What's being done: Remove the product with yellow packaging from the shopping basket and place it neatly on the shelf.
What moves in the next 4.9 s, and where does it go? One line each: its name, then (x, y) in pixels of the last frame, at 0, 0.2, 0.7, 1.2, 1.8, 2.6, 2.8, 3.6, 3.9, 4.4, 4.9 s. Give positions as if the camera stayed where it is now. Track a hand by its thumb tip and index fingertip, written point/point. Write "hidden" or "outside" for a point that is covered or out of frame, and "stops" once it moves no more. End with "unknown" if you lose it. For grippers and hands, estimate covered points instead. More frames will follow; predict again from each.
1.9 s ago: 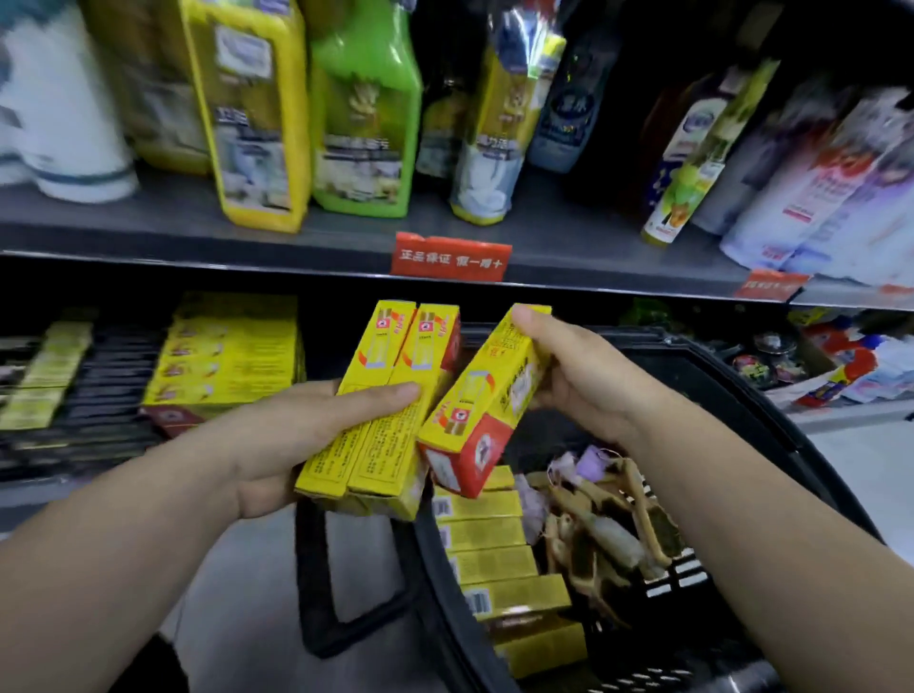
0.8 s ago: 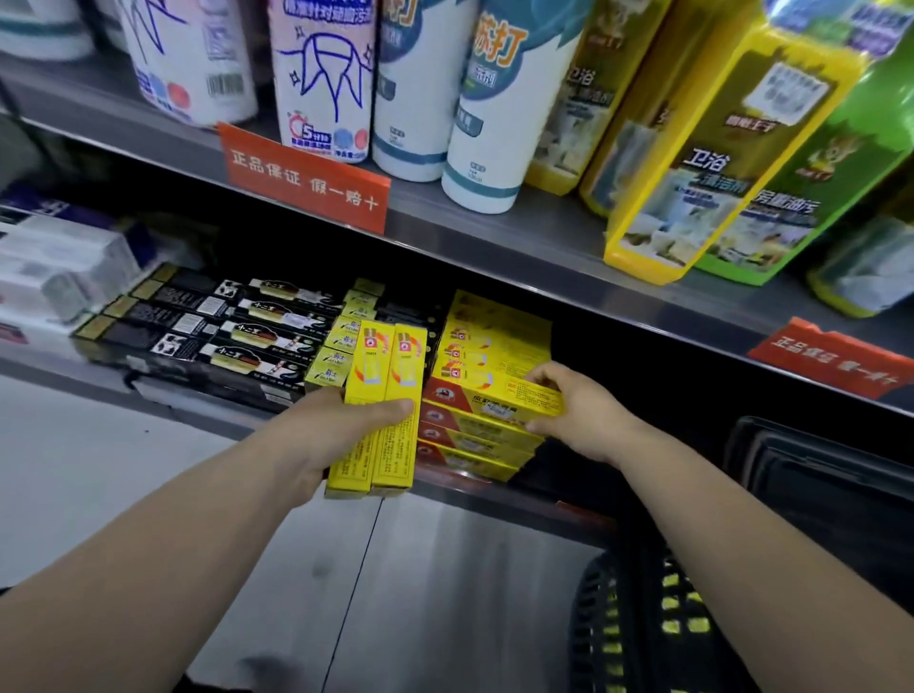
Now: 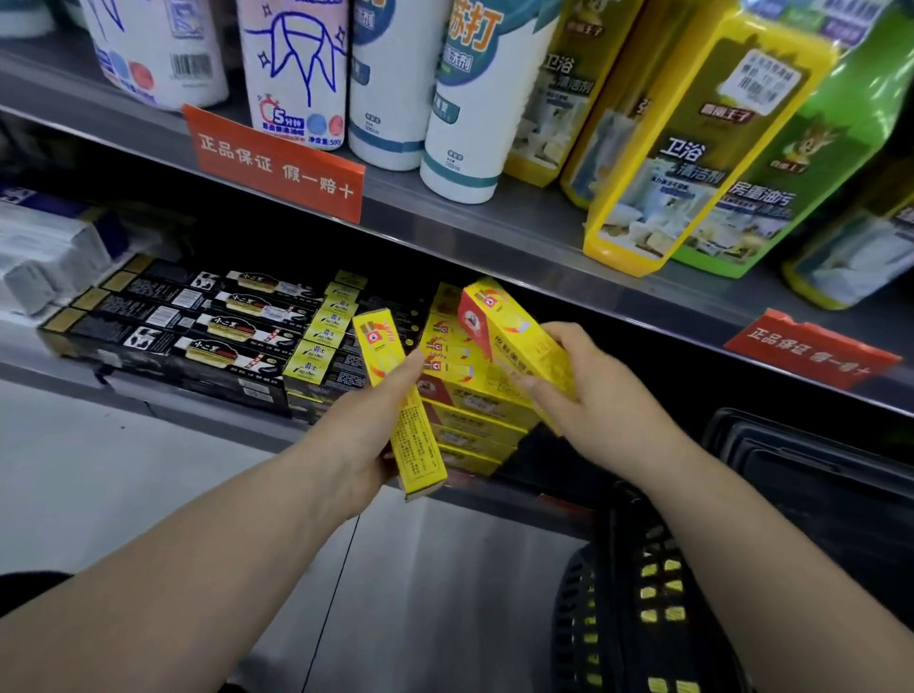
yellow and red shoe polish box: (517, 343) (511, 329) (474, 355) (486, 357) stops
yellow and red shoe polish box: (400, 404) (402, 410) (409, 401) (442, 389) (500, 317) (473, 331) (484, 331) stops
left hand: (430, 356)/(437, 390) (427, 374)/(433, 396) (432, 372)/(439, 389) (485, 380)/(437, 377) (475, 410)/(476, 343) (478, 413)/(476, 344) (515, 399)/(507, 335) outside/(854, 672) outside/(866, 684) outside/(862, 602) (892, 664)/(862, 621)
right hand: (517, 375)/(526, 330) (529, 353)/(529, 302) (485, 415)/(487, 341) (460, 422)/(469, 301) (523, 330)/(522, 290) (489, 345)/(488, 312) (534, 364)/(529, 337) outside/(721, 678) outside/(706, 667) outside outside

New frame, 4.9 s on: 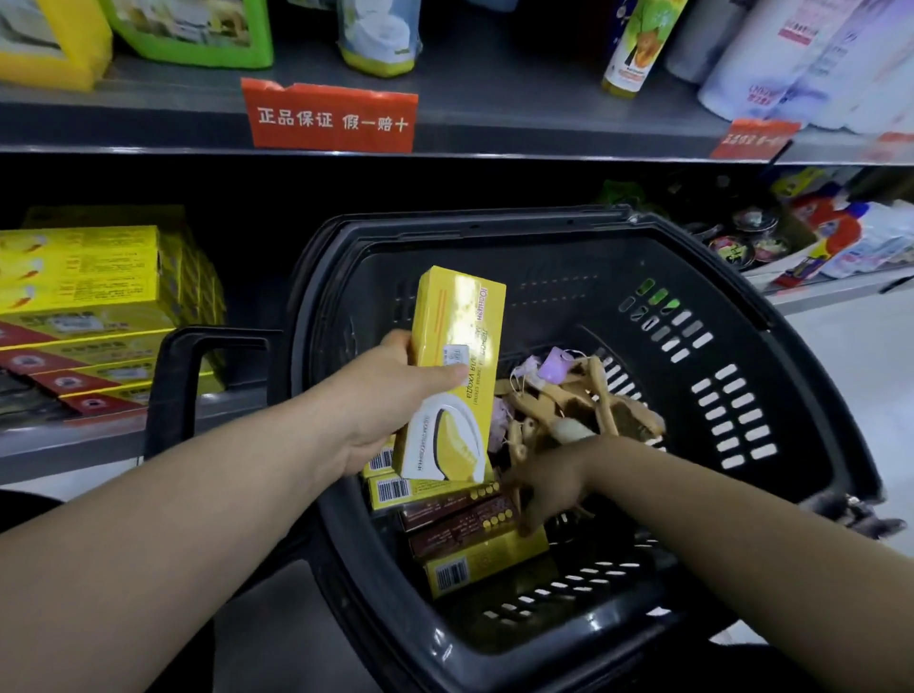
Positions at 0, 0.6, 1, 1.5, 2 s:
yellow leather oil box: (451, 376) (453, 380) (448, 369) (492, 399) (432, 289)
yellow leather oil box: (487, 557) (515, 560) (529, 459) (457, 449) (388, 323)
left hand: (470, 369)/(456, 347) (459, 361)/(455, 351) (459, 348)/(453, 339) (523, 366)/(498, 385) (457, 295)/(475, 325)
right hand: (523, 527)/(500, 485) (502, 569)/(490, 525) (575, 470)/(510, 415) (532, 385)/(478, 288) (485, 480)/(452, 443)

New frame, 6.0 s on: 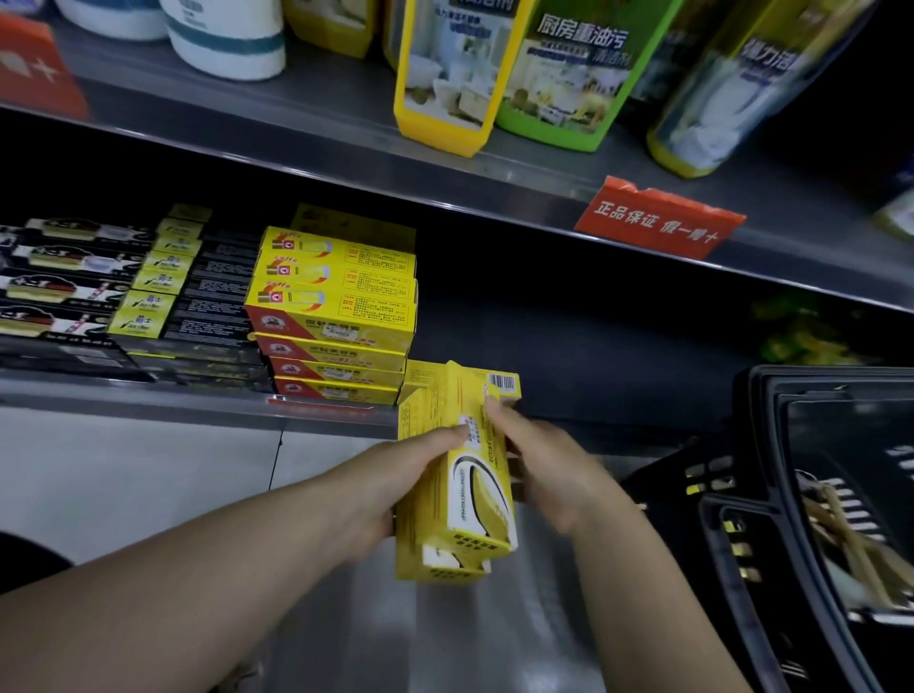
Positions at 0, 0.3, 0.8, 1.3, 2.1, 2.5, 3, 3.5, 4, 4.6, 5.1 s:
yellow leather oil box: (471, 460) (503, 409) (453, 357) (461, 356) (448, 355) stops
yellow leather oil box: (428, 493) (439, 467) (429, 478) (453, 454) (445, 329) (459, 331) (439, 330) stops
yellow leather oil box: (557, 530) (557, 530) (557, 530) (557, 530) (557, 530) (557, 530) (557, 530) (557, 530) (717, 590) (713, 586) outside
left hand: (478, 433)/(476, 459) (440, 427)/(452, 450) (426, 450)/(435, 459) (453, 429)/(460, 433) (456, 399)/(454, 376) (503, 394)/(502, 373) (681, 413)/(689, 393) (879, 543)/(883, 514) (865, 519)/(836, 519) (857, 527)/(837, 523) outside/(888, 438)
right hand: (475, 407)/(460, 428) (501, 395)/(493, 389) (461, 361)/(446, 331) (491, 351)/(496, 338) (456, 338)/(445, 309) (506, 357)/(503, 355) (682, 359)/(671, 348) (786, 532)/(770, 516) (696, 579)/(687, 521) (683, 581)/(683, 536) (899, 479)/(868, 488)

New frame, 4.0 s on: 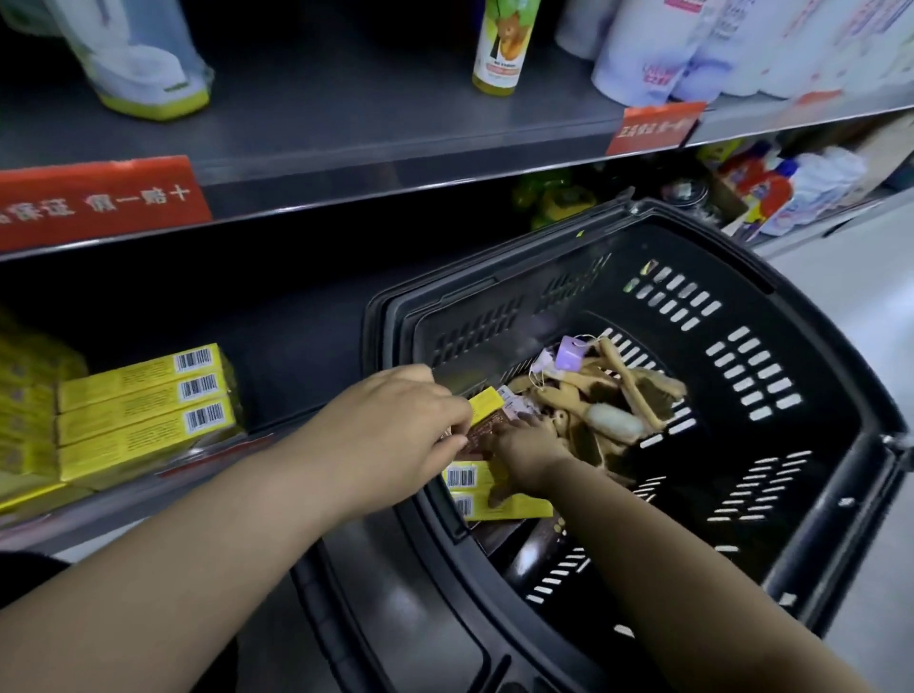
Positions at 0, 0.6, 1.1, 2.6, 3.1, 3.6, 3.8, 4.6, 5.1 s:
yellow leather oil box: (497, 504) (495, 505) (535, 418) (144, 391) (283, 351) (268, 330) (175, 401) hidden outside
yellow leather oil box: (471, 476) (471, 476) (471, 476) (401, 338) (362, 348) (370, 345) (349, 358) outside outside
yellow leather oil box: (483, 404) (483, 404) (483, 404) (483, 404) (483, 404) (458, 436) (493, 379) (89, 480) (73, 453)
left hand: (483, 423)/(476, 429) (479, 435)/(484, 430) (510, 377)/(494, 326) (406, 351)/(417, 319) (260, 317)/(286, 337) (367, 364)/(390, 358) (351, 363)/(368, 360) outside (6, 514)/(36, 492)
right hand: (491, 498)/(481, 442) (480, 505)/(486, 456) (530, 357)/(530, 370) (478, 310)/(430, 309) unknown

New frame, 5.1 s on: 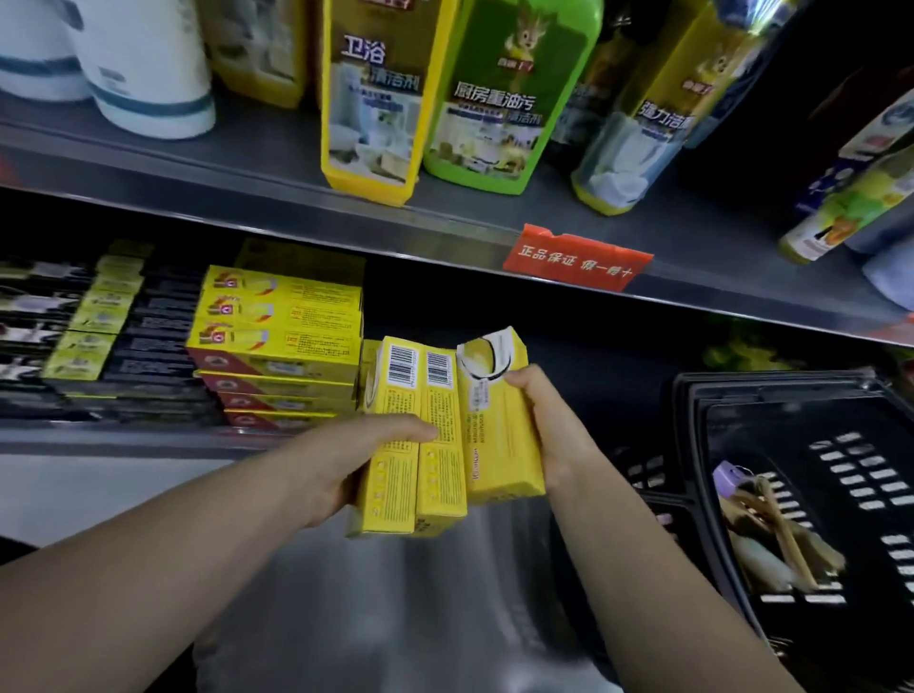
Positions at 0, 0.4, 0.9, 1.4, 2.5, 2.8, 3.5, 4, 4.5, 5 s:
yellow leather oil box: (391, 436) (383, 438) (383, 431) (398, 429) (419, 408) (408, 415) (417, 407) (422, 401) (482, 405) (435, 281)
yellow leather oil box: (441, 436) (436, 443) (433, 440) (446, 440) (485, 437) (500, 348) (412, 308) (406, 313) stops
yellow leather oil box: (500, 417) (486, 366) (444, 300) (431, 328) (412, 333) stops
left hand: (441, 440)/(440, 430) (438, 440)/(430, 434) (434, 436)/(427, 430) (447, 436)/(442, 433) (461, 402)/(463, 404) (448, 417)/(435, 422) (428, 389)/(427, 405) (440, 388)/(425, 393) (453, 431)/(434, 368) (438, 417)/(439, 377)
right hand: (488, 380)/(462, 388) (483, 332)/(503, 328) (466, 293)/(478, 276) (466, 349)/(459, 317) (490, 377)/(496, 374) (521, 305)/(521, 313) (445, 319)/(442, 296) (450, 359)/(406, 311) (490, 375)/(491, 396) (467, 291)/(464, 268)

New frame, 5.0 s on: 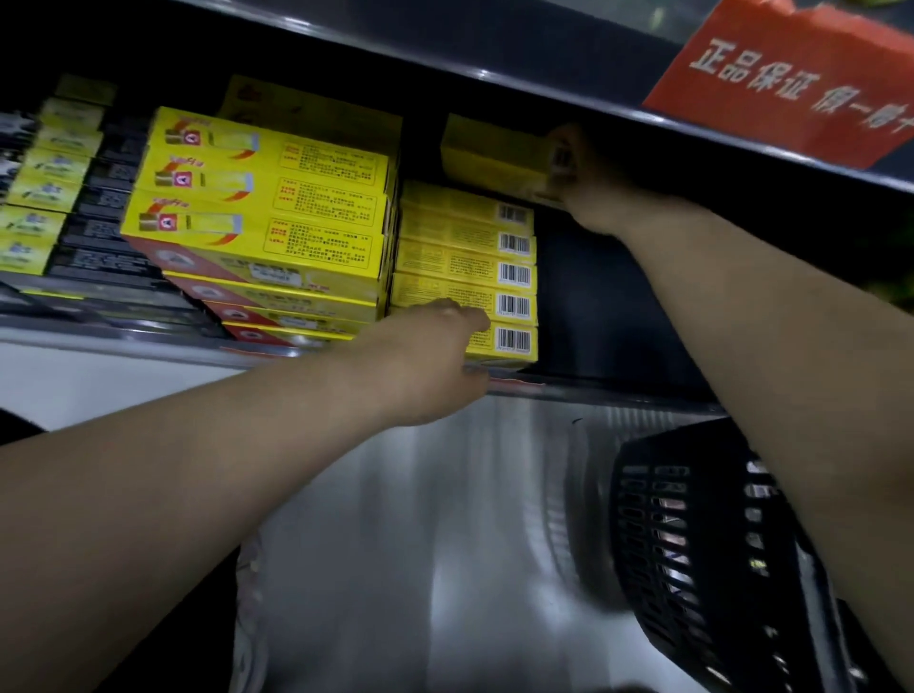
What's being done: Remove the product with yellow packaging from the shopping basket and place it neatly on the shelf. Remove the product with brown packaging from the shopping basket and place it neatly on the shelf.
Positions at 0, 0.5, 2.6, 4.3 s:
yellow leather oil box: (503, 161) (456, 187) (566, 220) (566, 220)
brown leather oil box: hidden hidden (747, 541) (764, 434)
left hand: (493, 360)/(498, 301) (518, 372)/(522, 324) outside outside
right hand: (547, 179)/(546, 143) (488, 204)/(488, 197) (771, 534)/(743, 487) outside

